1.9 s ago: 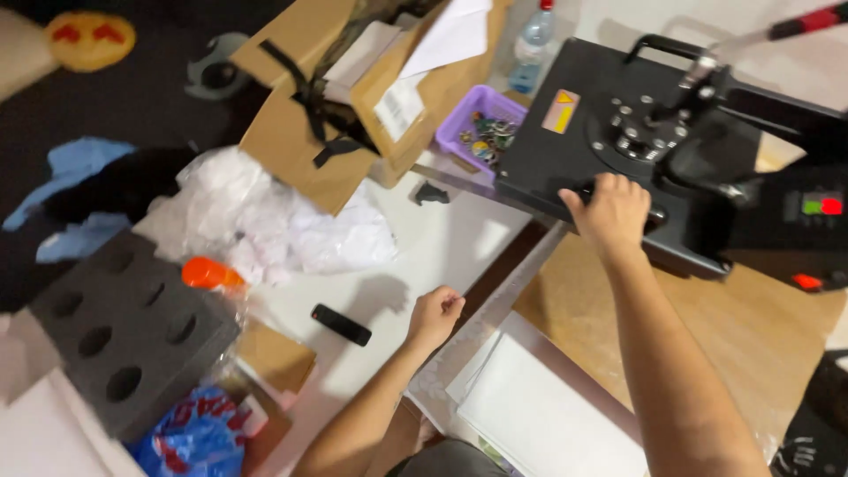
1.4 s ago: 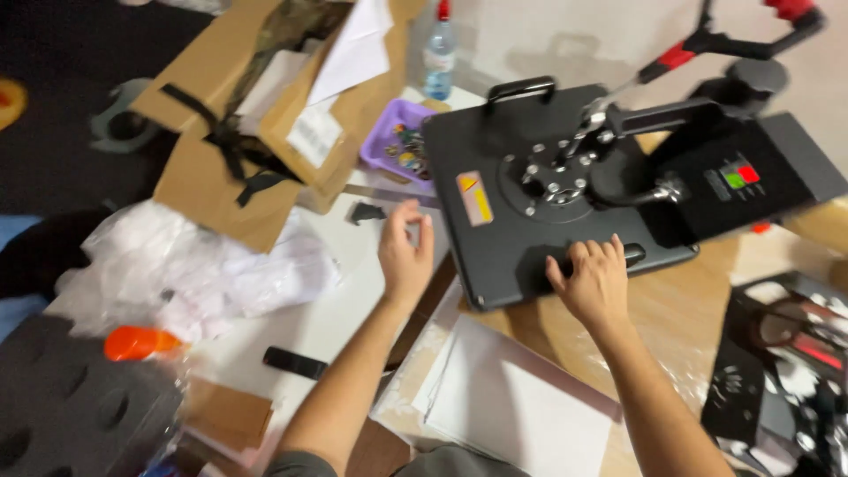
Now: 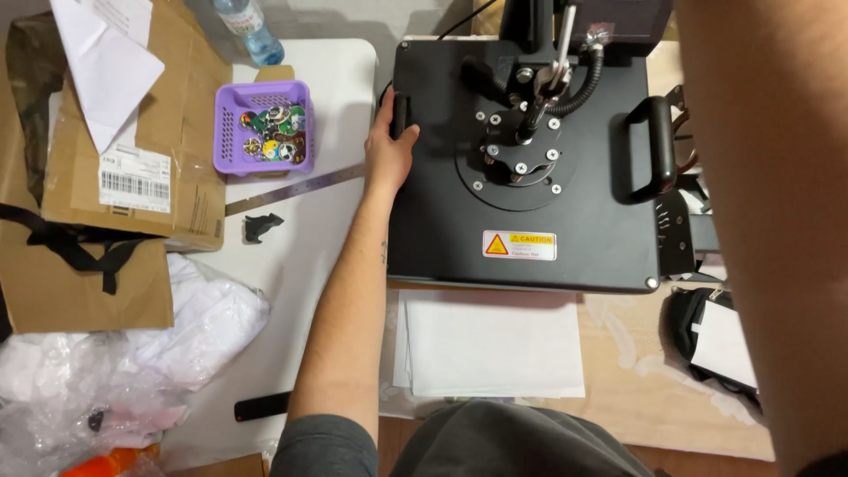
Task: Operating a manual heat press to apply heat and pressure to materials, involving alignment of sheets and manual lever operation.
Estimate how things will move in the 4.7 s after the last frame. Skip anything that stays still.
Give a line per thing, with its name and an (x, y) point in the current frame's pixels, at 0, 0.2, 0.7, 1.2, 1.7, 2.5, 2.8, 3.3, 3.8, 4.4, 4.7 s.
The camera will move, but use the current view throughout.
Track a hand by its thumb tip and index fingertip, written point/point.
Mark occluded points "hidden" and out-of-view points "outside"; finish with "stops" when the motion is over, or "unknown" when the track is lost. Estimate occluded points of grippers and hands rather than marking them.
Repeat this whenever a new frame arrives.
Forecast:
black heat press swing head with lever: (519, 162) (522, 163) (515, 162) (514, 162) (518, 162) (453, 173) stops
stack of pinkish transfer paper: hidden hidden hidden hidden hidden outside outside outside outside (688, 436) outside
left hand: (413, 127)/(389, 90) (414, 128)/(390, 93) (411, 134)/(392, 95) (415, 135)/(392, 100) (418, 136)/(396, 108) outside outside outside outside (563, 423)/(554, 378) (796, 340)/(780, 324)

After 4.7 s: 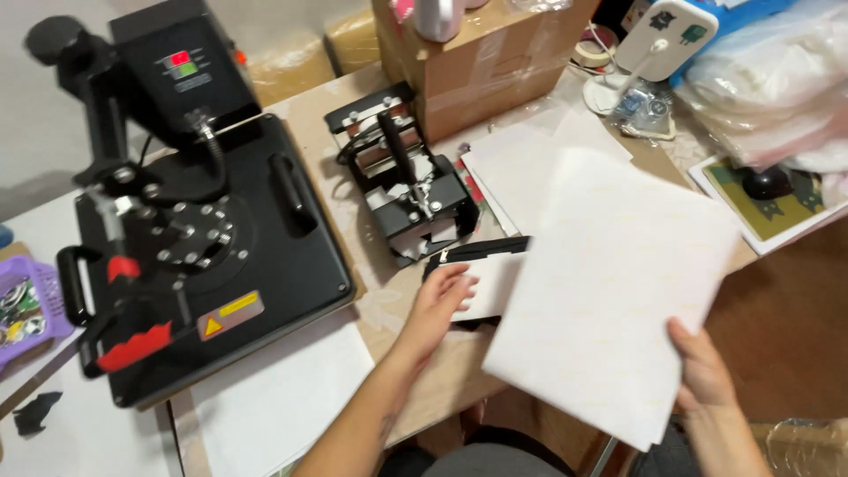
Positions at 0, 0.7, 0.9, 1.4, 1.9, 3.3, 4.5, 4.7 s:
stack of pinkish transfer paper: (612, 294) (752, 282) (727, 276) (682, 240) (684, 256) (684, 261) (620, 263) (599, 241)
thin stack of white transfer sheets: (523, 166) (570, 153) (568, 159) (574, 156) (570, 160) (564, 170) (573, 153) (574, 155)
left hand: (463, 281)/(466, 269) (583, 216)/(566, 179) (546, 206)/(503, 199) (525, 192)/(512, 207) (511, 189)/(507, 203) (489, 225)/(507, 240) (556, 176)/(539, 178) (556, 179)/(539, 179)
right hand: (665, 325)/(648, 297) (815, 274)/(781, 260) (797, 271)/(759, 264) (746, 229)/(717, 219) (748, 243)/(720, 234) (746, 256)/(727, 247) (657, 232)/(648, 235) (621, 204)/(613, 207)

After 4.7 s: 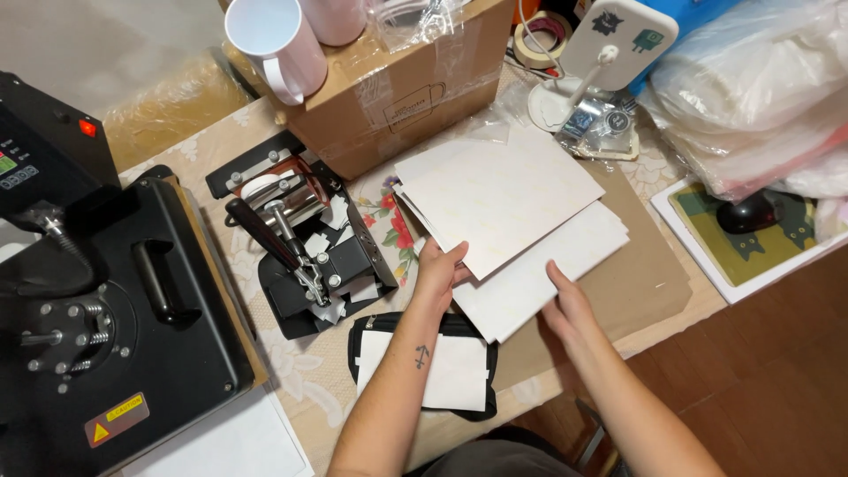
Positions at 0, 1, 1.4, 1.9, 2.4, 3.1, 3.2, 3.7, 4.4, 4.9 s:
stack of pinkish transfer paper: (546, 272) (499, 215) (498, 203) (491, 208) stops
thin stack of white transfer sheets: (501, 192) (489, 197) (487, 189) (484, 196) stops
black pouch with taped white paper: (423, 367) (423, 367) (423, 367) (423, 367) (423, 367) (379, 387) stops
stack of plain white paper: (236, 444) (236, 444) (236, 444) (236, 444) (236, 444) (218, 473) outside (217, 468) outside outside
left hand: (465, 242)/(453, 235) (454, 258)/(419, 245) (477, 270)/(449, 235) (472, 280)/(454, 234) (389, 376)/(386, 361) outside outside outside outside outside
right hand: (546, 258)/(544, 254) (522, 240)/(520, 247) (469, 206)/(469, 188) (468, 156)/(486, 129) (487, 252)/(485, 236) (290, 399)/(301, 407) (292, 395)/(302, 404) (307, 390)/(316, 399) outside outside

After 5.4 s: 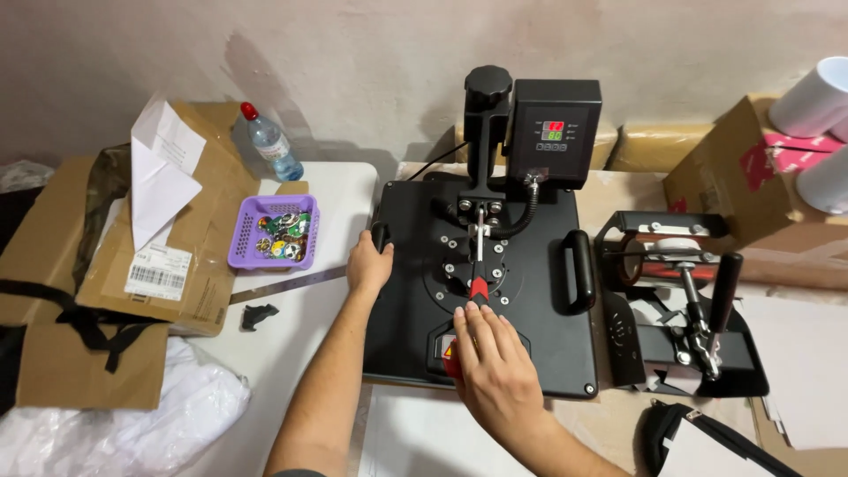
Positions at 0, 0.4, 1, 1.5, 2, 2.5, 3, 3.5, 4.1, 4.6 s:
right hand: (457, 341)/(458, 312) (457, 339)/(459, 310) (460, 339)/(453, 316) (465, 342)/(455, 318) (454, 344)/(449, 318) (442, 360)/(448, 319) stops

